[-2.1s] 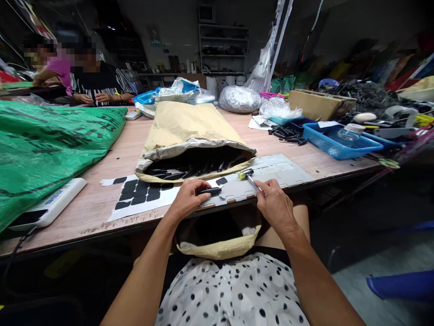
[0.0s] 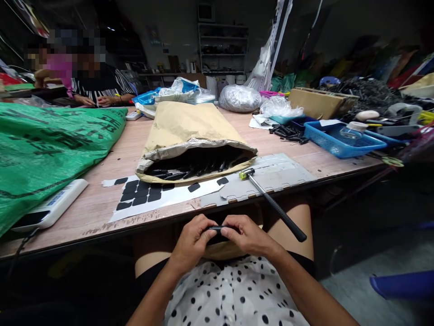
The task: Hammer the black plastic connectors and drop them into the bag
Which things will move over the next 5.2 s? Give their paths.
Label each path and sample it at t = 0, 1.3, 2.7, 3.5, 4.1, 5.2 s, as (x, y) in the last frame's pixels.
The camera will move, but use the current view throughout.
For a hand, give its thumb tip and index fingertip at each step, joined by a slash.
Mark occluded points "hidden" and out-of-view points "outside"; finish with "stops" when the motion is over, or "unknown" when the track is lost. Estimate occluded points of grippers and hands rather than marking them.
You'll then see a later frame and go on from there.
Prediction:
small mallet with yellow tip: (266, 196) (263, 191) (233, 199) (260, 190) (259, 190) (265, 194)
black plastic connector: hidden (195, 177) (211, 190) (216, 188) (218, 191) (217, 219)
left hand: (215, 229)/(219, 230) (199, 180)/(198, 177) (213, 195)/(212, 190) (213, 190)/(214, 190) (213, 189)/(215, 191) (210, 202)/(215, 196)
right hand: (222, 230)/(225, 240) (263, 196)/(259, 186) (238, 208)/(228, 189) (265, 195)/(257, 185) (247, 193)/(246, 180) (218, 225)/(223, 224)

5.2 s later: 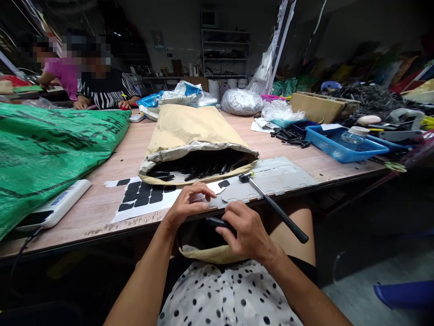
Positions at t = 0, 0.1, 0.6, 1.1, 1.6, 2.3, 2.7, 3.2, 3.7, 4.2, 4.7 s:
small mallet with yellow tip: (266, 197) (266, 197) (266, 197) (263, 196) (241, 203) (235, 206) (251, 200) (258, 197) (264, 200) stops
black plastic connector: (218, 222) (216, 233) hidden hidden hidden hidden hidden hidden hidden hidden hidden
black plastic connector: hidden hidden (187, 175) (209, 192) (211, 196) (210, 194) (211, 194) (212, 194) (214, 197) (214, 202) (220, 207)
left hand: (211, 204)/(216, 199) (201, 186)/(205, 184) (195, 176)/(191, 176) (209, 197)/(208, 192) (213, 199)/(212, 195) (212, 198)/(213, 193) (209, 199)/(212, 190) (209, 198)/(212, 193) (210, 200)/(213, 196) (212, 204)/(213, 201) (214, 210)/(215, 206)
right hand: (219, 228)/(224, 226) (219, 237)/(224, 235) (225, 231)/(224, 230) (263, 199)/(263, 193) (244, 210)/(238, 192) (239, 218)/(231, 195) (252, 205)/(244, 187) (260, 201)/(255, 188) (220, 202)/(220, 195) (218, 207)/(222, 207) (223, 210)/(223, 204)

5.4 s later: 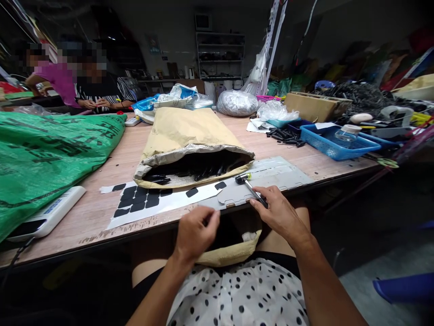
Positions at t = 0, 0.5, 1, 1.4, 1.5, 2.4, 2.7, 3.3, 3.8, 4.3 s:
small mallet with yellow tip: (260, 199) (259, 198) (261, 200) (261, 200) (261, 200) (251, 198) (234, 205) (236, 202) (241, 202) (245, 201)
black plastic connector: hidden (189, 177) (216, 191) (222, 197) (221, 198) (205, 194) stops
left hand: (216, 211)/(217, 217) (191, 169)/(187, 172) (219, 194)/(218, 195) (210, 196)/(206, 193) (212, 199)/(211, 184) (208, 198)/(208, 193) stops
right hand: (254, 199)/(253, 189) (255, 198)/(253, 188) (231, 205)/(232, 192) (230, 204)/(227, 202) (228, 205)/(225, 203) (250, 207)/(250, 204) (238, 215)/(232, 193) (240, 213)/(231, 190) (244, 208)/(237, 189) (246, 207)/(240, 188)

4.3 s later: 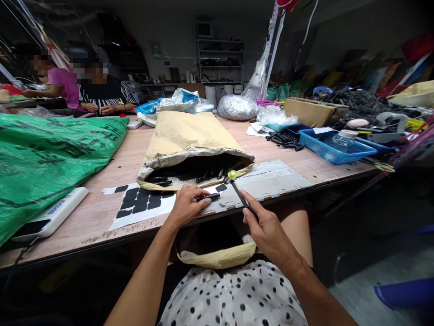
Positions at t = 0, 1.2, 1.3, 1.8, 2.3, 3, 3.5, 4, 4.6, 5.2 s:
small mallet with yellow tip: (245, 203) (255, 197) (255, 197) (256, 197) (255, 197) (257, 198) (256, 198) (253, 197) (227, 213) (235, 212)
black plastic connector: hidden hidden hidden hidden hidden (165, 178) (216, 194) (213, 193) (207, 197) (210, 197)
left hand: (210, 200)/(211, 196) (207, 202)/(208, 195) (206, 201)/(207, 195) (210, 204)/(210, 200) (223, 250)/(225, 248) (163, 185)/(162, 182) (217, 199)/(219, 189) (215, 199)/(211, 195) (211, 201)/(212, 199) (210, 201)/(212, 196)
right hand: (246, 209)/(240, 190) (258, 204)/(255, 192) (258, 204)/(254, 192) (259, 204)/(254, 191) (259, 204)/(254, 192) (259, 204)/(254, 191) (259, 204)/(254, 192) (254, 203)/(250, 189) (233, 222)/(222, 202) (240, 218)/(230, 201)

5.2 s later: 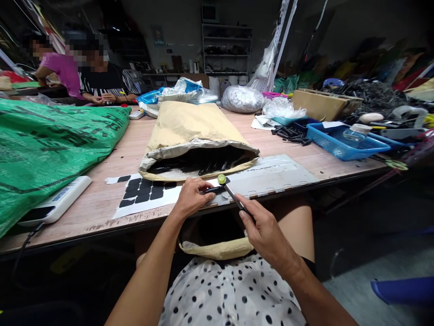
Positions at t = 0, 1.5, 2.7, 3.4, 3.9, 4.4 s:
small mallet with yellow tip: (239, 205) (261, 196) (261, 196) (260, 196) (261, 196) (237, 203)
black plastic connector: hidden hidden hidden (191, 174) (216, 185) (215, 185)
left hand: (213, 194)/(214, 189) (211, 189)/(213, 191) (222, 203)/(224, 204) (193, 177)/(191, 175) (218, 190)/(216, 185) (217, 189)/(219, 186)
right hand: (244, 211)/(234, 194) (263, 202)/(257, 188) (263, 203)/(256, 187) (262, 204)/(256, 187) (259, 201)/(257, 186) (241, 213)/(232, 194)

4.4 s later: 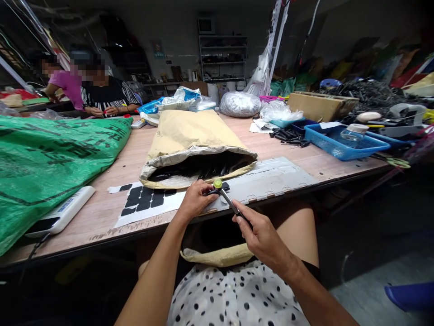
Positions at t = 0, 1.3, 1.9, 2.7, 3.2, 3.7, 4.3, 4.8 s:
small mallet with yellow tip: (235, 208) (236, 210) (259, 201) stops
black plastic connector: (214, 191) (214, 192) (218, 188) (239, 222) hidden hidden hidden hidden
left hand: (216, 195)/(217, 192) (215, 195)/(217, 191) (213, 189)/(216, 190) (230, 221)/(232, 215) unknown
right hand: (239, 218)/(229, 200) (239, 218)/(231, 199) (257, 208)/(255, 190) (258, 206)/(255, 190) (258, 206)/(256, 190) (258, 207)/(255, 191) (258, 207)/(255, 191) (253, 206)/(256, 190)

